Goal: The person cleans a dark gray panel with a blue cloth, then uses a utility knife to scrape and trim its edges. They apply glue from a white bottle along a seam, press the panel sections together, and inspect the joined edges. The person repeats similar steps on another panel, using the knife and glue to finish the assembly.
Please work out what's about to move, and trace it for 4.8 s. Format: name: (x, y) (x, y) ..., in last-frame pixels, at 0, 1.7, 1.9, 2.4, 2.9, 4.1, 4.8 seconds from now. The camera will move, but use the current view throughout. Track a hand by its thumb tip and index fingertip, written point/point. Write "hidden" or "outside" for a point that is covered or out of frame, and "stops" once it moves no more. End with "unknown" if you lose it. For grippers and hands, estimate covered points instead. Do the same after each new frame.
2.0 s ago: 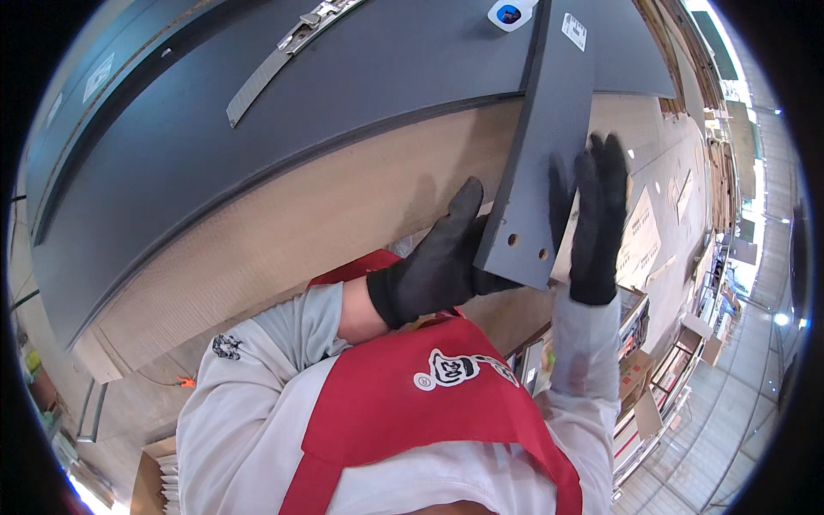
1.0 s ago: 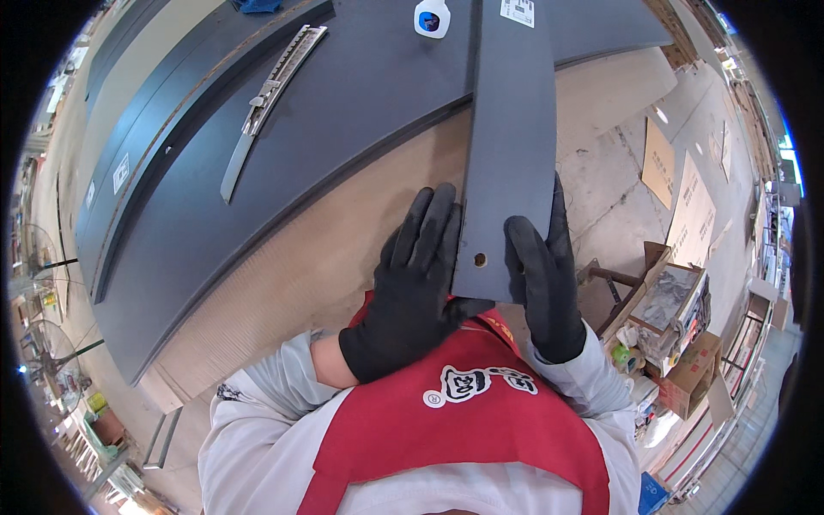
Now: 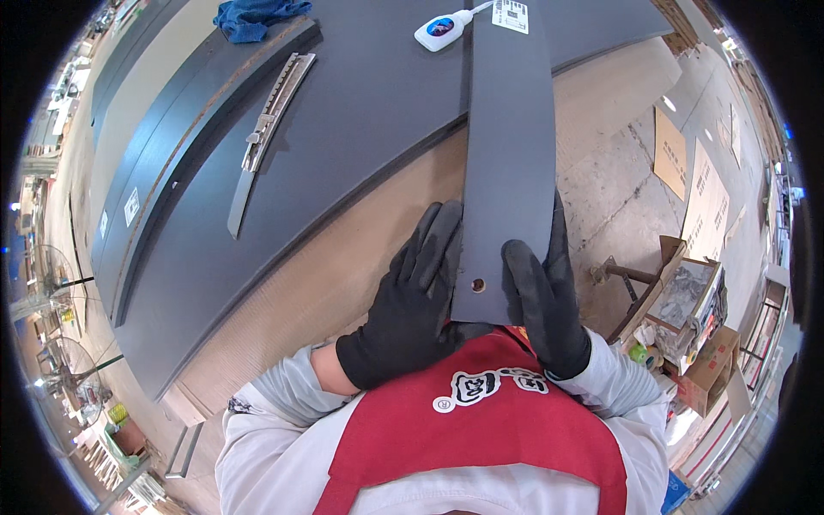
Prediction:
narrow dark gray panel with two holes: (510, 148) (510, 146) (513, 140) (519, 160) (511, 155) (509, 151) (496, 122)
white glue bottle: (440, 31) (440, 31) (440, 31) (444, 28) (415, 28) hidden (313, 53)
left hand: (487, 328)/(462, 226) (484, 321)/(450, 245) (485, 318)/(457, 241) (496, 315)/(460, 231) (498, 306)/(459, 227) (512, 299)/(471, 224) (449, 286)/(439, 224)
right hand: (518, 245)/(544, 192) (517, 244)/(542, 197) (525, 229)/(549, 184) (467, 25)/(437, 3) (431, 7)/(397, 1) (344, 39)/(305, 32) (527, 106)/(546, 47)

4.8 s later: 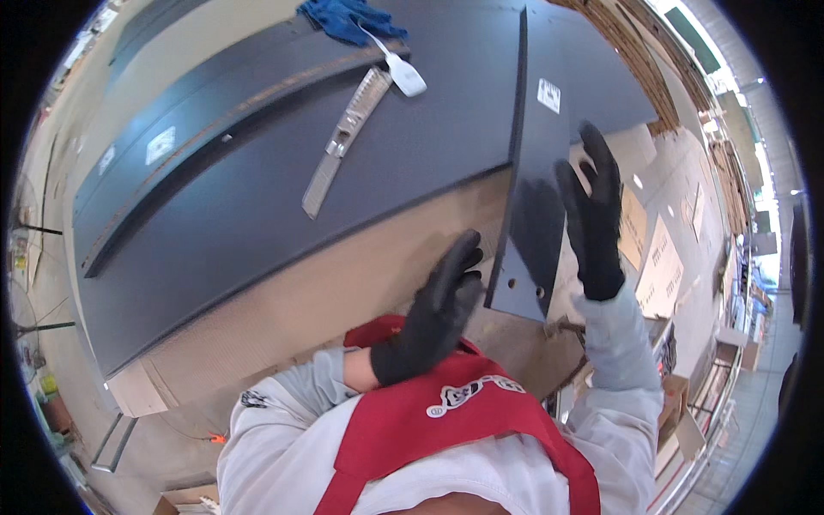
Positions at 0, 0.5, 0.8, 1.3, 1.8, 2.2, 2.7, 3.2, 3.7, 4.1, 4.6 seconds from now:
narrow dark gray panel with two holes: (538, 174) (541, 193) (538, 196) (535, 198) (544, 212) (538, 212) (535, 215) (535, 209) (554, 216) (579, 213) (580, 220)
left hand: (481, 289)/(472, 242) (482, 259)/(534, 276) (480, 263)/(528, 276) (477, 273)/(531, 279) (476, 311)/(532, 310) (458, 324)/(519, 315) (459, 323)/(519, 317) (467, 332)/(523, 325) (519, 347)/(534, 331) (561, 375)/(535, 292) (548, 377)/(529, 288)
right hand: (558, 168)/(581, 132) (547, 261)/(535, 246) (547, 263)/(534, 246) (556, 258)/(511, 245) (576, 270)/(490, 231) (570, 275)/(484, 236) (565, 274)/(477, 235) (561, 278)/(475, 236) (582, 278)/(507, 232) (593, 311)/(534, 262) (600, 313)/(544, 258)

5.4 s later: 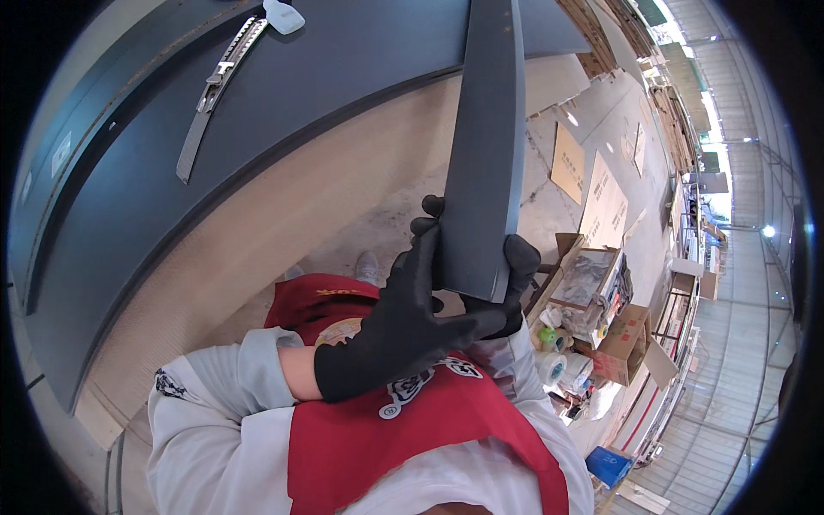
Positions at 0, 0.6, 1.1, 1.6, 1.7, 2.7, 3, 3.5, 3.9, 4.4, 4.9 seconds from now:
narrow dark gray panel with two holes: (489, 135) (488, 134) (472, 126) (456, 114) (428, 117) (433, 136) stops
left hand: (485, 322)/(447, 228) (489, 322)/(448, 227) (459, 291)/(437, 233) (397, 276)/(410, 245) (367, 266)/(408, 248) (361, 193)/(428, 212) (361, 226)/(420, 229) (364, 230)/(422, 229) (348, 224)/(425, 221) (354, 254)/(427, 244) (344, 259)/(416, 253)
right hand: (521, 234)/(445, 198) (517, 238)/(447, 196) (471, 231)/(453, 176) (418, 220)/(452, 173) (417, 208)/(428, 179) (452, 205)/(430, 193) (453, 204)/(431, 193) (455, 203)/(433, 194) (461, 197)/(396, 179) (483, 192)/(368, 171) (481, 194)/(369, 172)

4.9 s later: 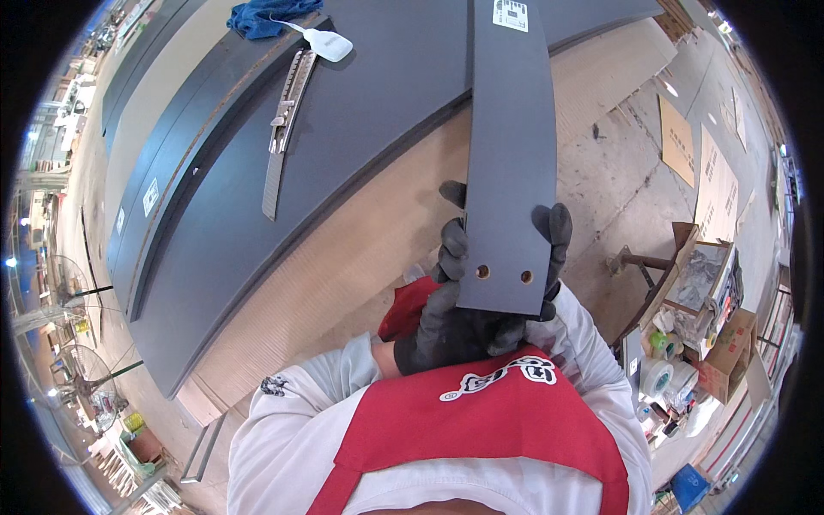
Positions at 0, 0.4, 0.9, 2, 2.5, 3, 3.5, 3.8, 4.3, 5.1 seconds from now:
left hand: (436, 279)/(513, 268) (437, 280)/(513, 272) (453, 285)/(527, 277) (443, 274)/(525, 278) (446, 274)/(525, 276) (443, 277)/(527, 282) (427, 269)/(509, 263) (438, 265)/(518, 260) (442, 271)/(514, 264) (451, 266)/(525, 265)

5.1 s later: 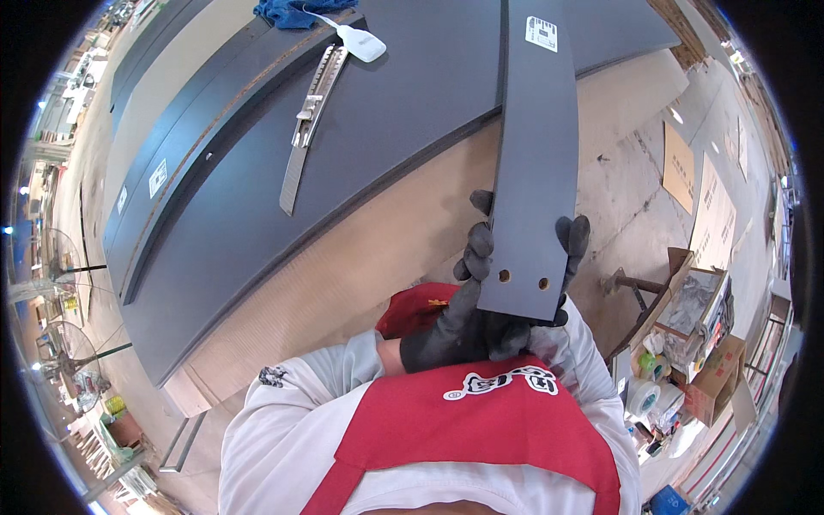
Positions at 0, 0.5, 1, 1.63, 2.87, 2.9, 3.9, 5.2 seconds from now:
narrow dark gray panel with two holes: (538, 154) (543, 144) (544, 139) (545, 130) (578, 116) (577, 116) (582, 127) (584, 137)
left hand: (464, 276)/(532, 280) (471, 268)/(543, 274) (481, 269)/(554, 279) (502, 267)/(548, 280) (562, 300)/(555, 289) (562, 300)/(554, 289) (575, 315)/(566, 276) (566, 313)/(561, 284)
right hand: (589, 218)/(482, 193) (592, 212)/(486, 191) (596, 214)/(491, 192) (587, 207)/(491, 191) (550, 248)/(563, 183) (551, 246)/(562, 184) (577, 235)/(550, 205) (558, 290)/(553, 216)

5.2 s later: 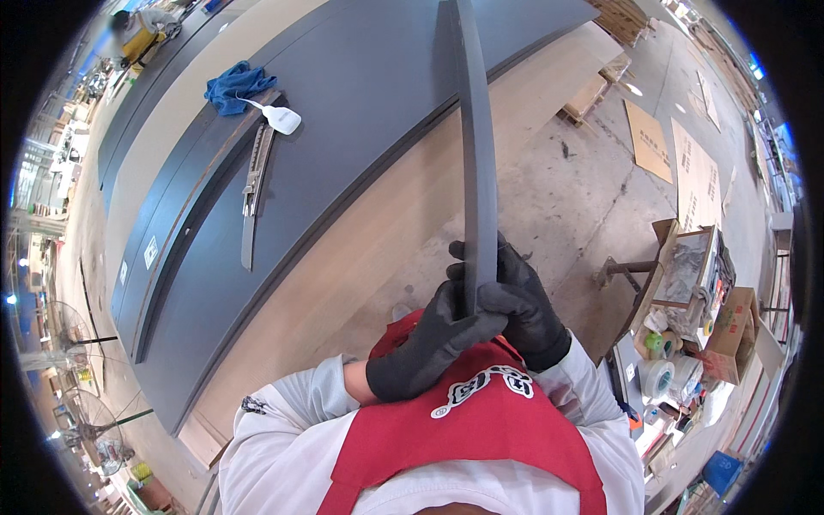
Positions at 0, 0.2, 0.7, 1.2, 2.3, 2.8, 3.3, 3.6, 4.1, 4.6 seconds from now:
narrow dark gray panel with two holes: (479, 144) (464, 149) (432, 174) (440, 177) (433, 181) (428, 161) (431, 176) (437, 176) stops
metal utility knife: (251, 193) (251, 193) (251, 193) (251, 193) (246, 234) (425, 132) (493, 294) (493, 298) (491, 284) (500, 286)
left hand: (496, 312)/(496, 287) (474, 316)/(491, 298) (377, 287)/(466, 277) (397, 288)/(468, 271) (443, 294)/(483, 273) (458, 326)/(446, 261) (455, 332)/(400, 238) (452, 320)/(407, 243) (442, 296)/(403, 243) (448, 302)/(413, 247)
right hand: (480, 292)/(478, 226) (471, 281)/(488, 218) (460, 252)/(451, 240) (470, 250)/(459, 238) (250, 223)/(237, 221) (441, 168)/(417, 89) (523, 307)/(478, 295) (528, 308)/(491, 298) (522, 298)/(496, 287) (529, 302)/(504, 291)

